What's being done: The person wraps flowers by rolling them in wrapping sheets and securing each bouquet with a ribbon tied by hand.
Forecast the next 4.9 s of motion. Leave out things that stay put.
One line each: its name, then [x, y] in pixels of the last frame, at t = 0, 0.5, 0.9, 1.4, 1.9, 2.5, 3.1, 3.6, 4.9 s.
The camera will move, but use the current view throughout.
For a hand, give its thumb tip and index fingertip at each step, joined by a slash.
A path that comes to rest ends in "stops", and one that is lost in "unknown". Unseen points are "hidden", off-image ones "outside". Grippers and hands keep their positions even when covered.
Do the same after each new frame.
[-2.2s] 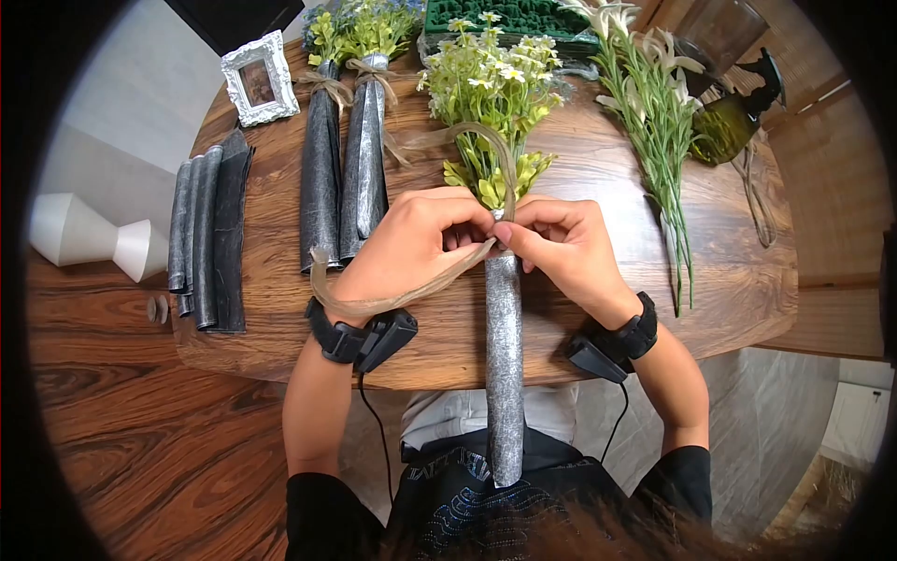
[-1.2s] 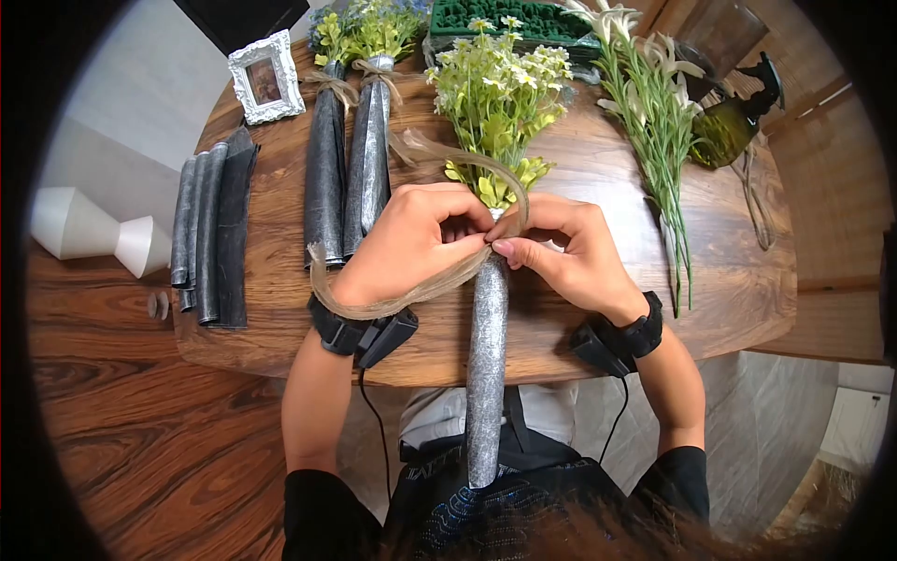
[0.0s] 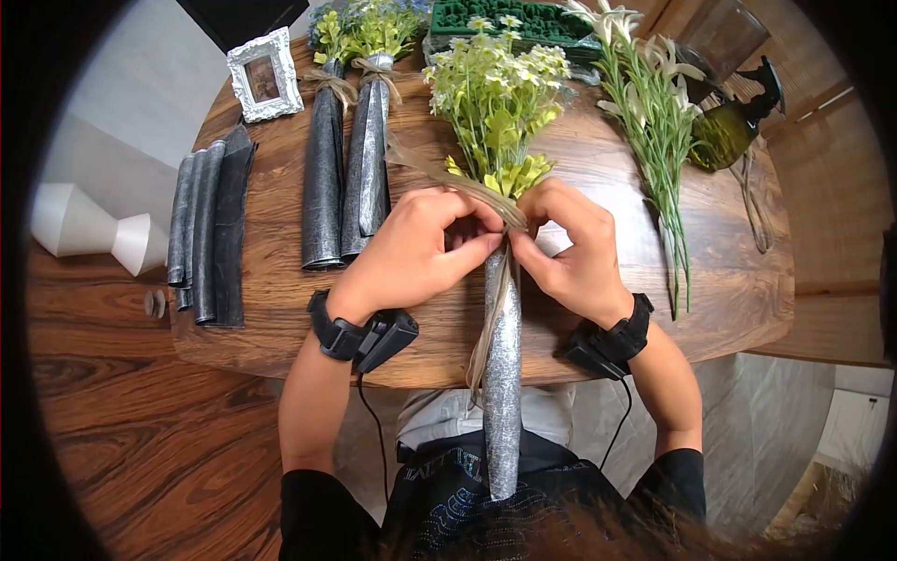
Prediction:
daisy bouquet in silver wrap: [502, 255] [500, 257] [497, 256] [498, 256] [500, 241] [525, 248] [516, 245] [493, 231] [306, 106]
tan ribbon: [509, 233] [507, 234] [504, 234] [503, 232] [500, 211] [524, 227] [515, 226] [497, 221] [322, 84]
left hand: [492, 238]/[486, 226] [488, 233]/[482, 226] [480, 227]/[474, 209] [482, 233]/[477, 222] [458, 225]/[451, 217] [487, 236]/[483, 237] [471, 234]/[467, 235] [505, 236]/[448, 214] [323, 144]/[296, 110]
right hand: [522, 231]/[525, 220] [522, 233]/[523, 223] [517, 237]/[520, 226] [521, 236]/[520, 222] [560, 182]/[537, 190] [587, 156]/[577, 203] [582, 162]/[575, 203] [593, 154]/[585, 171] [572, 171]/[564, 178]

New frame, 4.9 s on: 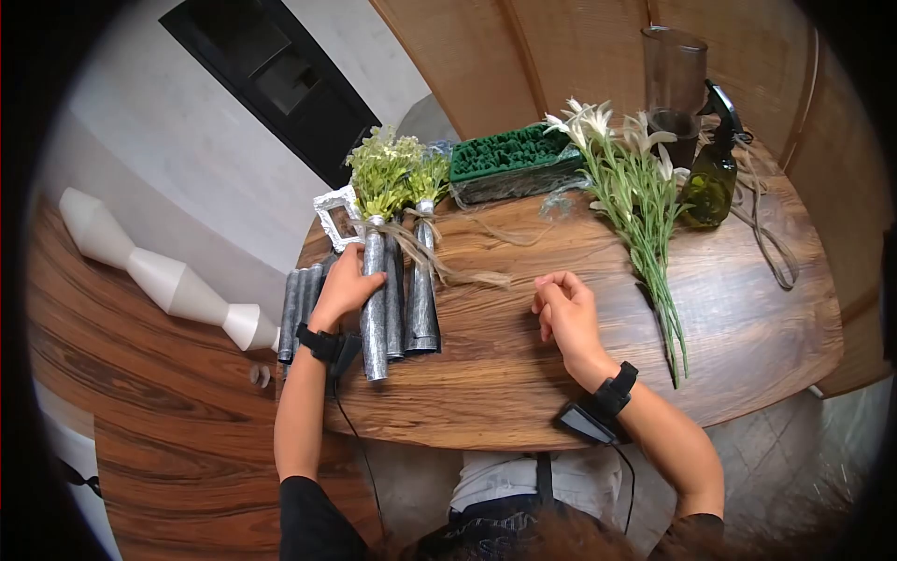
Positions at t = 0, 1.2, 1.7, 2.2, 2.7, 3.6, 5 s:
dark silver wrapping sheet: [314, 292] [312, 336] [377, 318] [509, 295] [495, 309] [503, 341] [493, 368]
bunch of white lilies: [636, 213] [636, 213] [636, 213] [636, 213] [636, 213] [636, 213] [537, 207]
left hand: [385, 277]/[365, 252] [295, 323]/[290, 321] [353, 306]/[362, 285] [464, 286]/[472, 276] [451, 290]/[459, 274] [463, 293]/[454, 287] [451, 303]/[448, 285]
right hand: [541, 280]/[540, 286] [537, 279]/[535, 288] [517, 286]/[501, 287] [539, 282]/[534, 271] [533, 286]/[530, 278] [647, 294]/[676, 286] [549, 296]/[564, 305]

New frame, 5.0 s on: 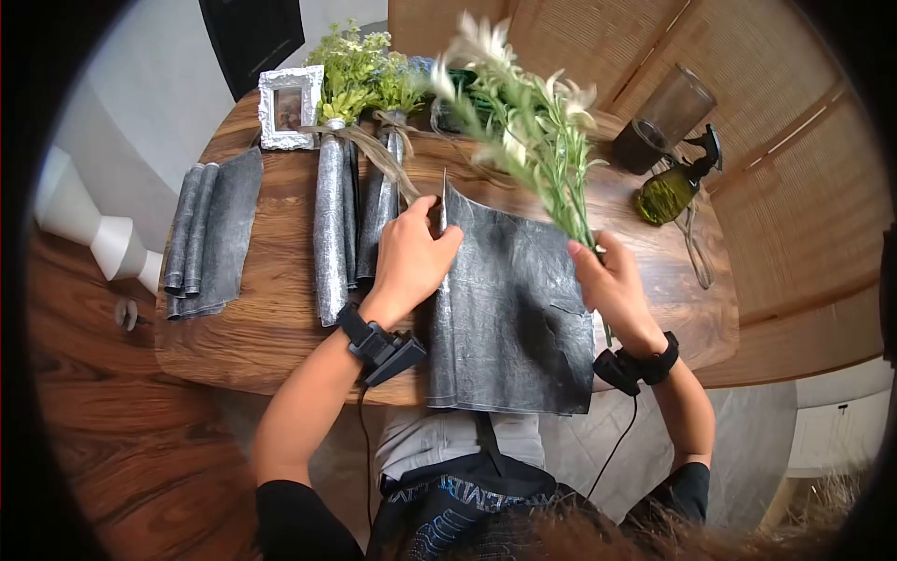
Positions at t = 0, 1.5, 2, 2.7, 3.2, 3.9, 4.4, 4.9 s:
dark silver wrapping sheet: [507, 309] [581, 307] [585, 306] [585, 303] [582, 303] [576, 315] [586, 314] [416, 280]
bunch of white lilies: [544, 157] [506, 173] [516, 172] [515, 170] [510, 165] [495, 178] [507, 164] [502, 134]
left hand: [450, 227]/[440, 207] [494, 265]/[488, 241] [496, 231]/[499, 233] [495, 227]/[514, 225] [512, 230]/[518, 231] [505, 236]/[505, 232] [508, 239]/[497, 236] [460, 258]/[453, 247]
right hand: [574, 242]/[578, 254] [510, 302]/[528, 286] [522, 307]/[538, 272] [515, 309]/[532, 271] [510, 316]/[523, 270] [656, 266]/[657, 268] [652, 266]/[665, 286] [550, 184]/[506, 201]

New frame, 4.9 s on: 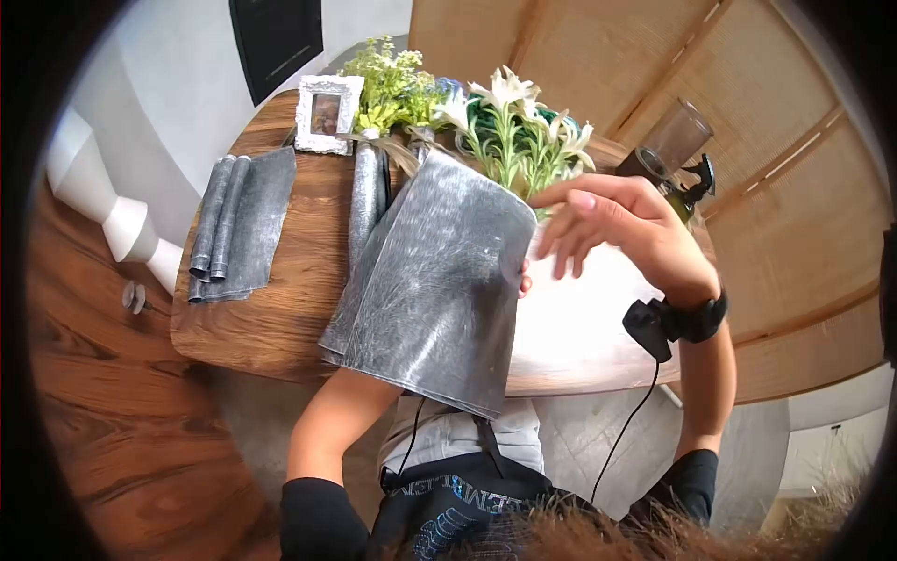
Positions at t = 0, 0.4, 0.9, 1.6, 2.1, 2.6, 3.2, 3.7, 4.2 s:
dark silver wrapping sheet: [442, 280] [448, 302] [443, 302] [479, 300] [481, 304] [472, 303] [467, 302] [481, 305] [475, 308]
bunch of white lilies: [521, 157] [520, 163] [531, 171] [541, 185] [542, 190] stops
left hand: [483, 262]/[475, 254] [476, 261]/[479, 257] [457, 264]/[477, 266] [495, 367]/[512, 383] [465, 426]/[450, 414] [482, 410]/[478, 410] [464, 418]/[460, 432] [500, 413]/[497, 396] [481, 425]/[485, 420]
right hand: [576, 199]/[538, 211] [530, 228]/[515, 257] [519, 230]/[505, 252] [520, 232]/[494, 243] [518, 232]/[493, 243] stops

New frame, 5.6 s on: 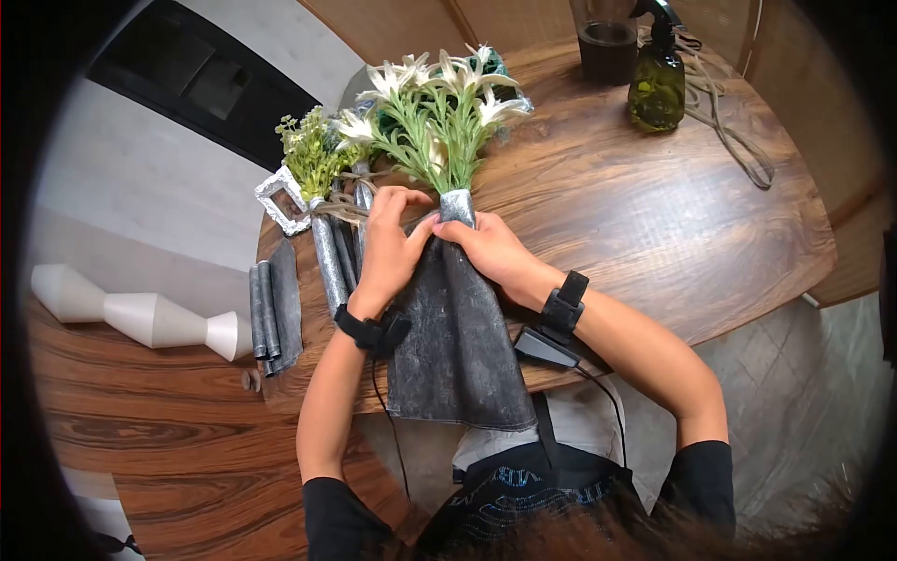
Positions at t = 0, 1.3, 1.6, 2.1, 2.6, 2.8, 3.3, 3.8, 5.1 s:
dark silver wrapping sheet: [451, 323] [458, 299] [462, 314] [460, 307] [478, 312] [474, 315] [477, 323] [484, 334] [447, 330]
bunch of white lilies: [442, 151] [370, 150] [397, 174] [392, 180] [405, 182] [398, 182] [388, 180] [401, 180] [408, 175]
left hand: [431, 216]/[424, 205] [382, 203]/[395, 203] [416, 223]/[434, 225] [419, 225]/[433, 224] [433, 234]/[445, 236] [427, 232]/[441, 229] [412, 230]/[444, 223] [407, 233]/[438, 227] [407, 299]/[416, 296]
right hand: [438, 224]/[431, 235] [448, 215]/[441, 211] [444, 227]/[440, 233] [447, 181]/[454, 218] [457, 208]/[463, 222] [448, 189]/[442, 208] [432, 247]/[442, 280] [424, 232]/[426, 259] [431, 224]/[428, 249]

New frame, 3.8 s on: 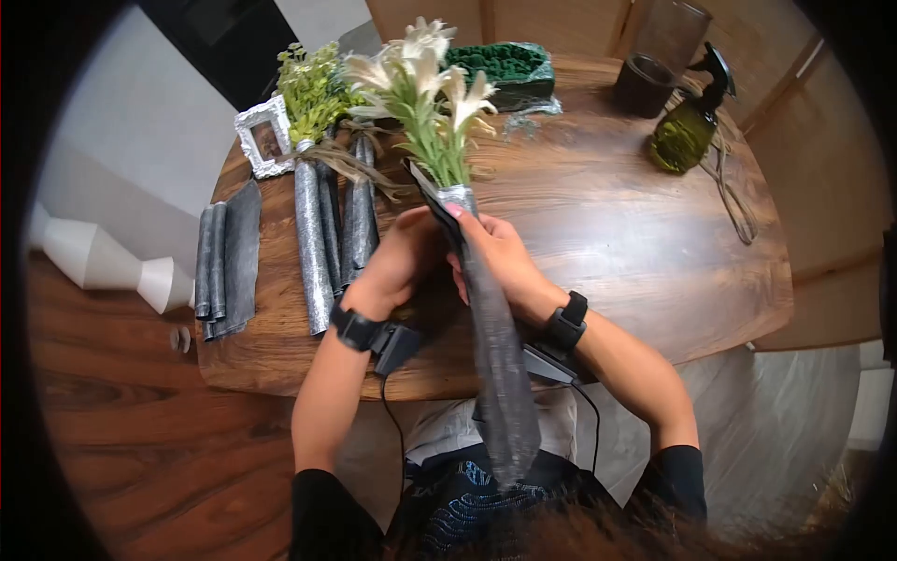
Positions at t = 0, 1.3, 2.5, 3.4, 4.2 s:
dark silver wrapping sheet: [493, 330] [453, 319] [472, 319] [496, 324] [476, 307]
bunch of white lilies: [437, 143] [448, 140] [447, 135] [456, 133] [411, 135]
left hand: [429, 203]/[456, 204] [415, 277]/[421, 275] [430, 210]/[443, 207] [464, 191]/[462, 208] [435, 178]/[448, 181]
right hand: [455, 207]/[441, 236] [461, 199]/[443, 226] [472, 195]/[448, 217] [469, 198]/[453, 223] [509, 168]/[512, 201]

